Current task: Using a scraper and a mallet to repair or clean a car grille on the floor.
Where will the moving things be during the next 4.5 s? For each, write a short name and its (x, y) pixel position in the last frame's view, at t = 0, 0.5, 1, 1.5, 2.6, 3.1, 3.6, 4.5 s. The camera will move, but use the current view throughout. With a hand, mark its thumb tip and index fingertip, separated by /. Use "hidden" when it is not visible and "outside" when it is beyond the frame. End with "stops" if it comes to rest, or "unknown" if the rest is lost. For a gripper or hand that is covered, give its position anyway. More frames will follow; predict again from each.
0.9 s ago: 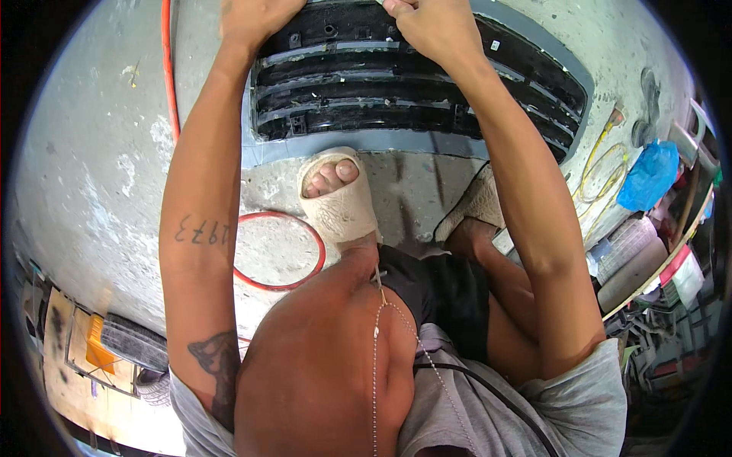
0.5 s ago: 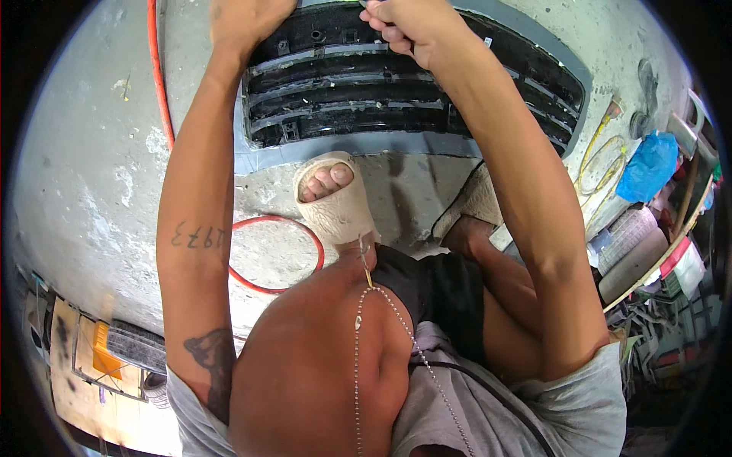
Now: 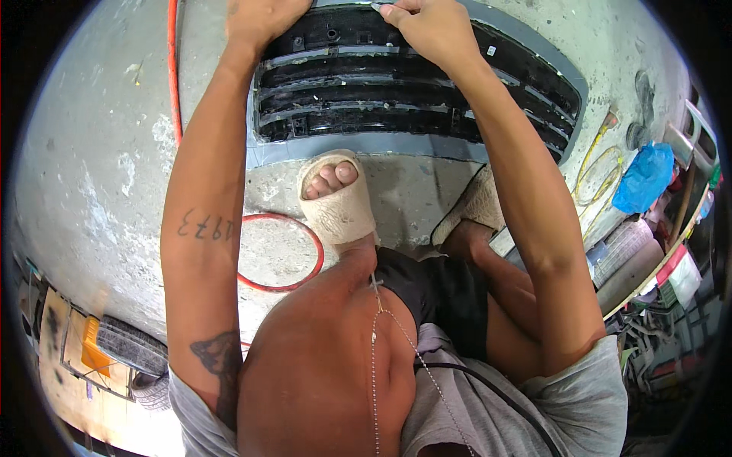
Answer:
small metal scraper blade: (376, 7) (370, 8) (369, 6) hidden hidden (412, 14) (386, 117) (351, 119)
black car grille with gray rim: (406, 86) (402, 89) (405, 87) (407, 90) (405, 84) (411, 82) (410, 71) (410, 71)
left hand: outside outside outside outside outside outside (142, 72)/(141, 47) (238, 44)/(221, 36)
right hand: (389, 9)/(399, 17) (374, 5)/(374, 22) (381, 9)/(392, 20) outside outside (423, 21)/(426, 19) (398, 125)/(394, 114) (370, 121)/(373, 113)

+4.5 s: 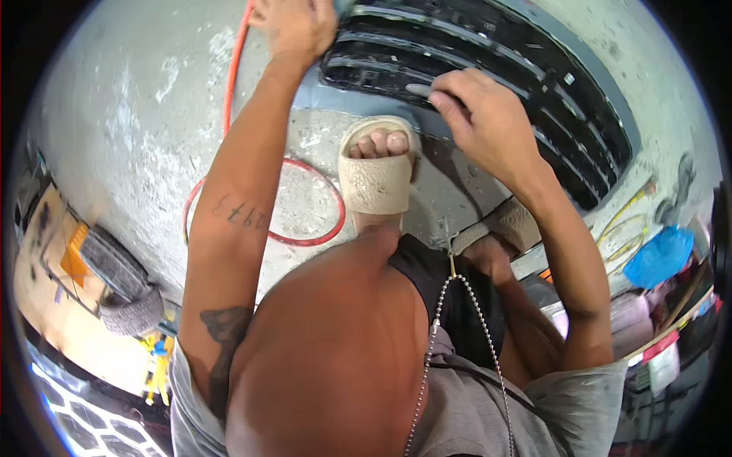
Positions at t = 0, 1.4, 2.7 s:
small metal scraper blade: (419, 90) (432, 186) (479, 115)
left hand: outside (444, 132)/(453, 119) (443, 96)/(447, 82)
right hand: (438, 99)/(442, 93) (464, 195)/(458, 186) (524, 121)/(506, 101)

